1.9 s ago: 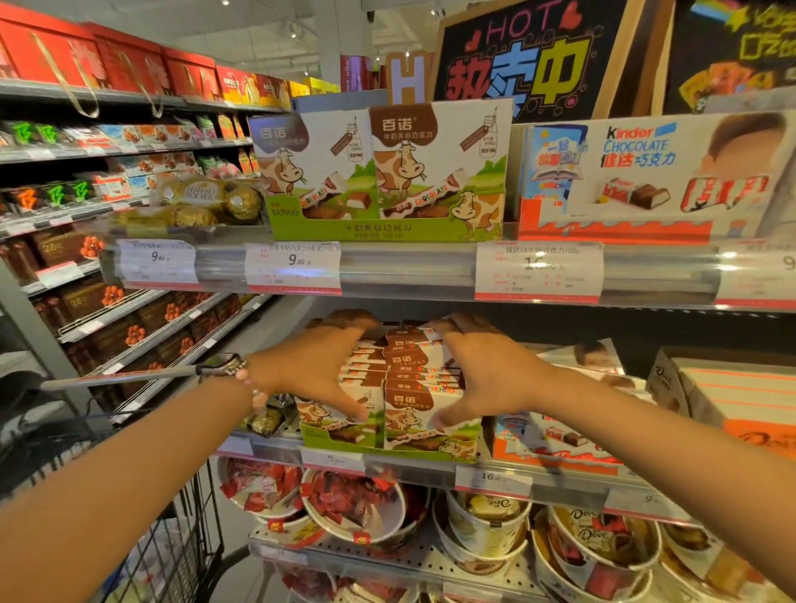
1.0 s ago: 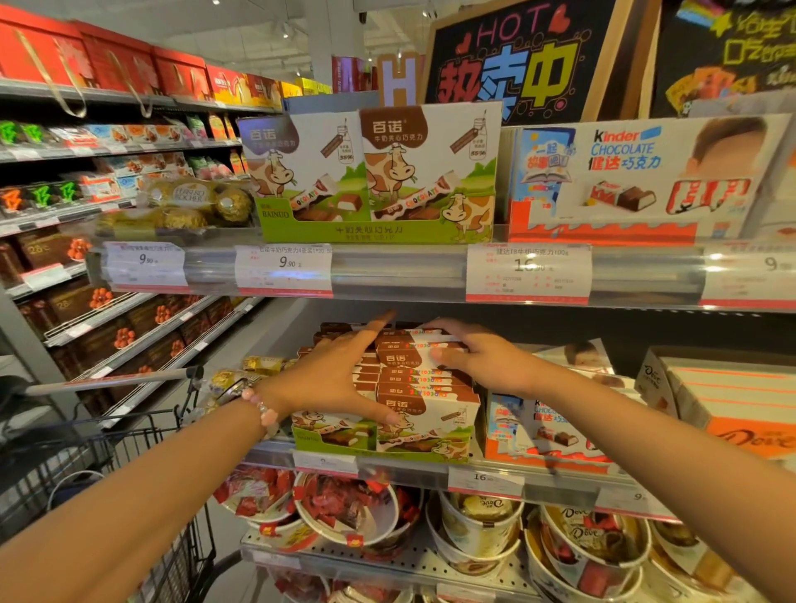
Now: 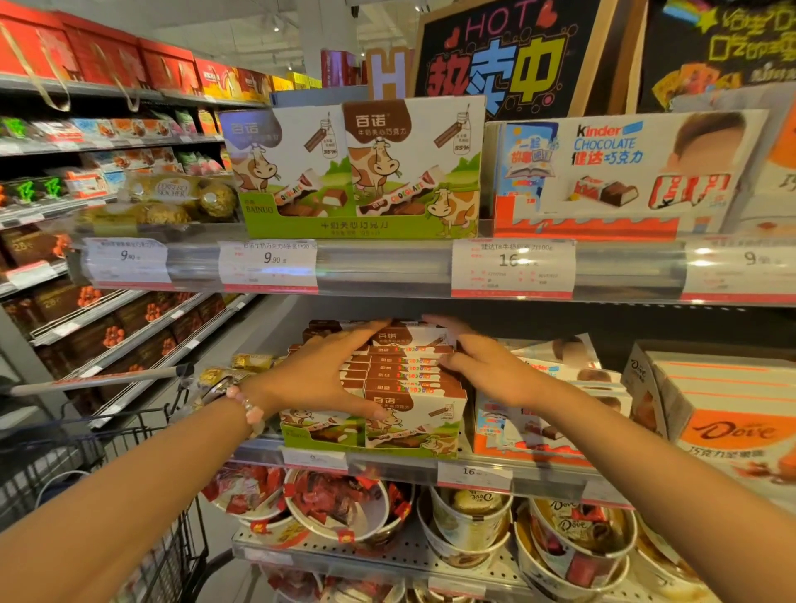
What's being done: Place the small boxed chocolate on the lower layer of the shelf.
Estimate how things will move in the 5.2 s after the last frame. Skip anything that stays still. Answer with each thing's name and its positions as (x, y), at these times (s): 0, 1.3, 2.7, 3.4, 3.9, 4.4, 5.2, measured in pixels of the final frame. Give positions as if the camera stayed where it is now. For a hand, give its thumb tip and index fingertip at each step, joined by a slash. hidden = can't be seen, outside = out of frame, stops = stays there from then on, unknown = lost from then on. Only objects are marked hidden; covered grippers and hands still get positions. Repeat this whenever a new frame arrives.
row of brown and white Bainuo chocolate boxes: (413, 392) (414, 390) (414, 390) (411, 392) (412, 389) (408, 392) (427, 383)
left hand: (390, 417)/(392, 314) (388, 419)/(386, 333) (386, 421)/(392, 342) (369, 424)/(367, 349) (389, 430)/(390, 349) (387, 434)/(406, 335) (466, 427)/(463, 344)
right hand: (432, 351)/(417, 317) (444, 361)/(443, 313) (442, 330)/(442, 337) (435, 418)/(424, 319) (433, 424)/(408, 337) (423, 424)/(401, 349) (514, 429)/(512, 336)

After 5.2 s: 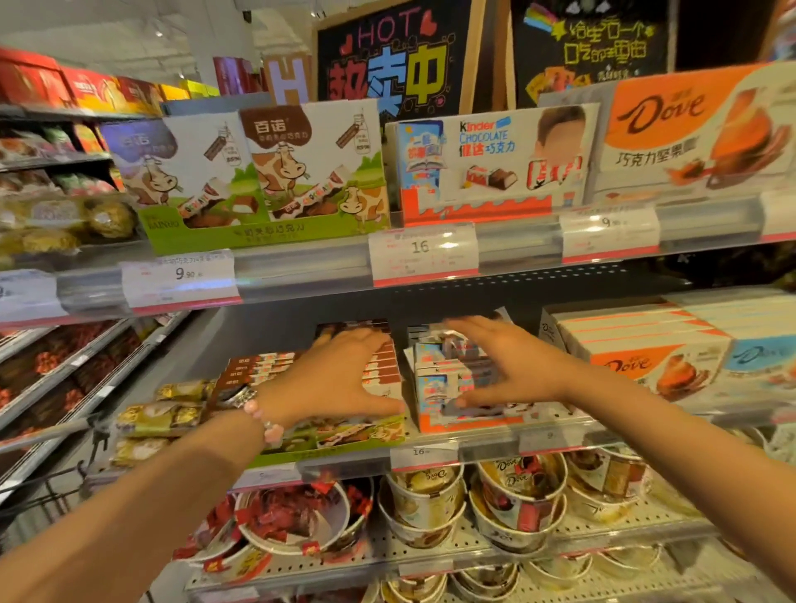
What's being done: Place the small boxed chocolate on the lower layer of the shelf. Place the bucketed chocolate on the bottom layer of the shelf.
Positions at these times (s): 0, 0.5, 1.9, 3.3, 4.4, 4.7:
row of Kinder chocolate boxes: (470, 379) (489, 373) (483, 378) (472, 380) (486, 378) (486, 378)
left hand: (408, 408)/(396, 333) (463, 390)/(457, 346) (459, 396)/(450, 362) (460, 394)/(453, 347) (321, 523)/(320, 525) (235, 569)/(234, 557)
right hand: (451, 401)/(439, 319) (509, 392)/(482, 335) (489, 329)/(480, 318) (520, 398)/(482, 329) (402, 523)/(383, 517) (340, 550)/(357, 536)

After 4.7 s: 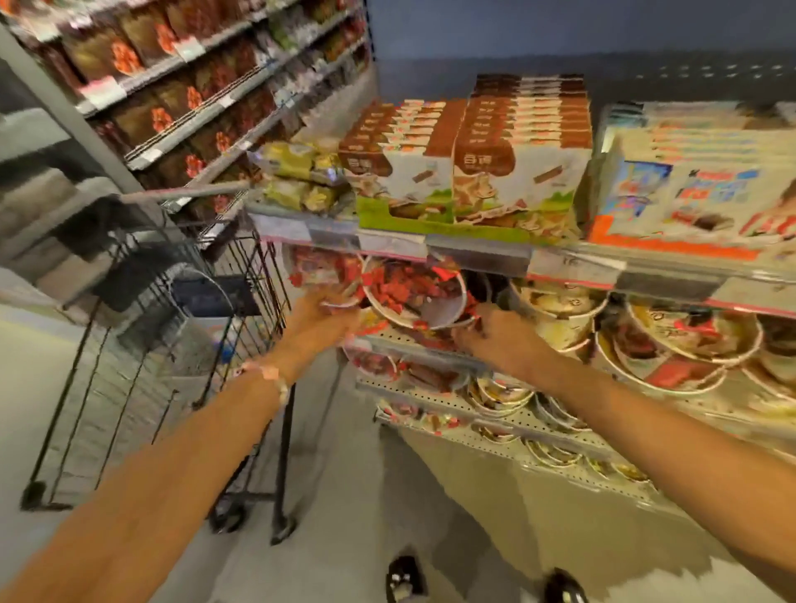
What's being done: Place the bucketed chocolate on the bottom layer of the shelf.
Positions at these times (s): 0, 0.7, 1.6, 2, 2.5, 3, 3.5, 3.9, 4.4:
white and red chocolate tub: (321, 274) (322, 271) (337, 273) stops
dark brown and red chocolate tub: (414, 292) (408, 292) (435, 287) stops
left hand: (358, 313)/(358, 303) (328, 287)/(298, 257) (327, 268)/(324, 257) (359, 300)/(317, 254) (350, 304)/(327, 261) (362, 313)/(332, 272) (355, 306)/(335, 270) (358, 303)/(340, 270) (378, 326)/(348, 290)
right hand: (451, 330)/(467, 327) (433, 296)/(458, 269) (485, 288)/(481, 281) (412, 311)/(485, 274) (415, 317)/(473, 280) (416, 310)/(470, 276) (423, 312)/(477, 278) (423, 313)/(476, 276) (460, 327)/(487, 283)

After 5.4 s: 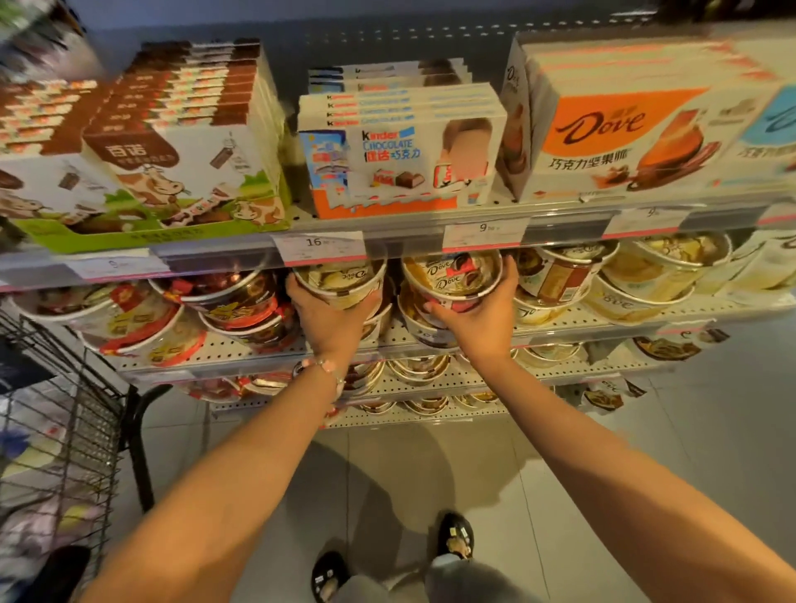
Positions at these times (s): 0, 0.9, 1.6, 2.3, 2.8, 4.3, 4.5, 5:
left hand: (379, 291)/(295, 273) (380, 304)/(299, 280) (368, 308)/(301, 268) (388, 293)/(305, 277) (384, 300)/(313, 283) (367, 316)/(310, 304) (413, 333)/(371, 323) (600, 300)/(527, 269)
right hand: (425, 303)/(502, 256) (416, 311)/(487, 273) (452, 319)/(491, 266) (421, 311)/(496, 264) (426, 304)/(482, 255) (450, 304)/(491, 263) (512, 320)/(525, 288) (646, 294)/(720, 266)

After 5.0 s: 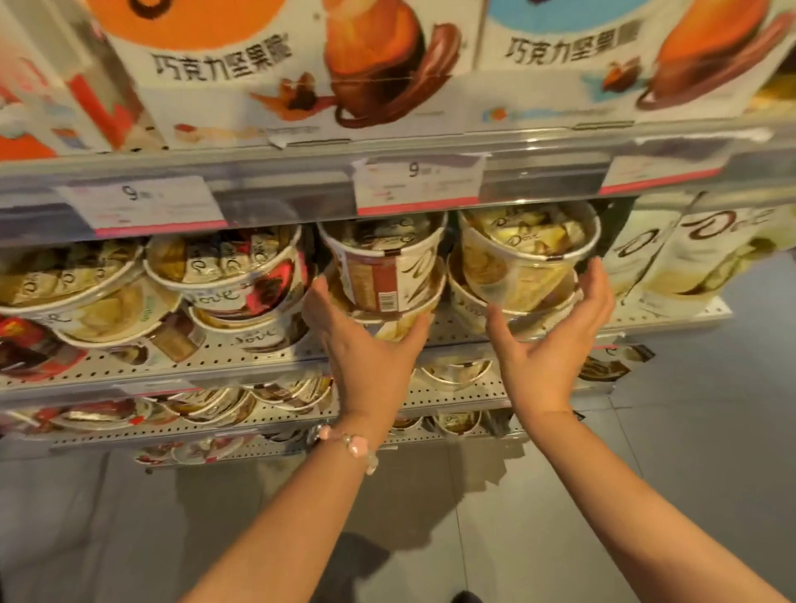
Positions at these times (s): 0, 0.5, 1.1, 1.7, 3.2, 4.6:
left hand: (428, 311)/(329, 269) (422, 291)/(335, 259) (383, 302)/(333, 255) (425, 291)/(334, 253) (417, 299)/(324, 247) (424, 305)/(324, 266)
right hand: (492, 302)/(587, 262) (492, 285)/(573, 245) (522, 294)/(559, 245) (495, 289)/(575, 243) (494, 296)/(565, 241) (485, 303)/(562, 243)

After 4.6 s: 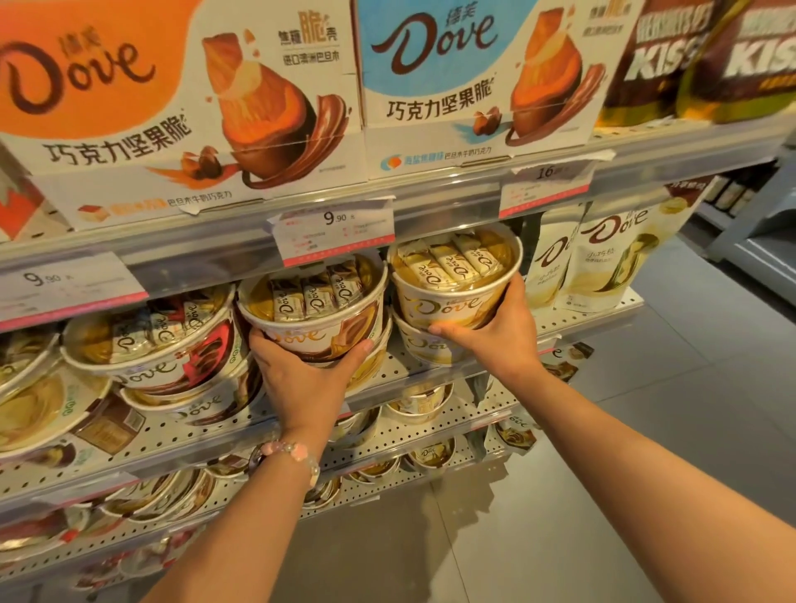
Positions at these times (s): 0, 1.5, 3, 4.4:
brown and white Dove chocolate tub: (315, 308) (334, 311) stops
white Dove chocolate pouch: (552, 255) (539, 266) (519, 273) (523, 259)
white Dove chocolate pouch: (619, 249) (623, 246) (617, 250) (604, 233)
left hand: (370, 342)/(265, 321) (582, 290)/(516, 272) (548, 301)/(506, 297) (513, 386)/(484, 373)
right hand: (428, 329)/(485, 263) (604, 283)/(666, 227) (595, 277)/(655, 240) (548, 373)/(586, 340)

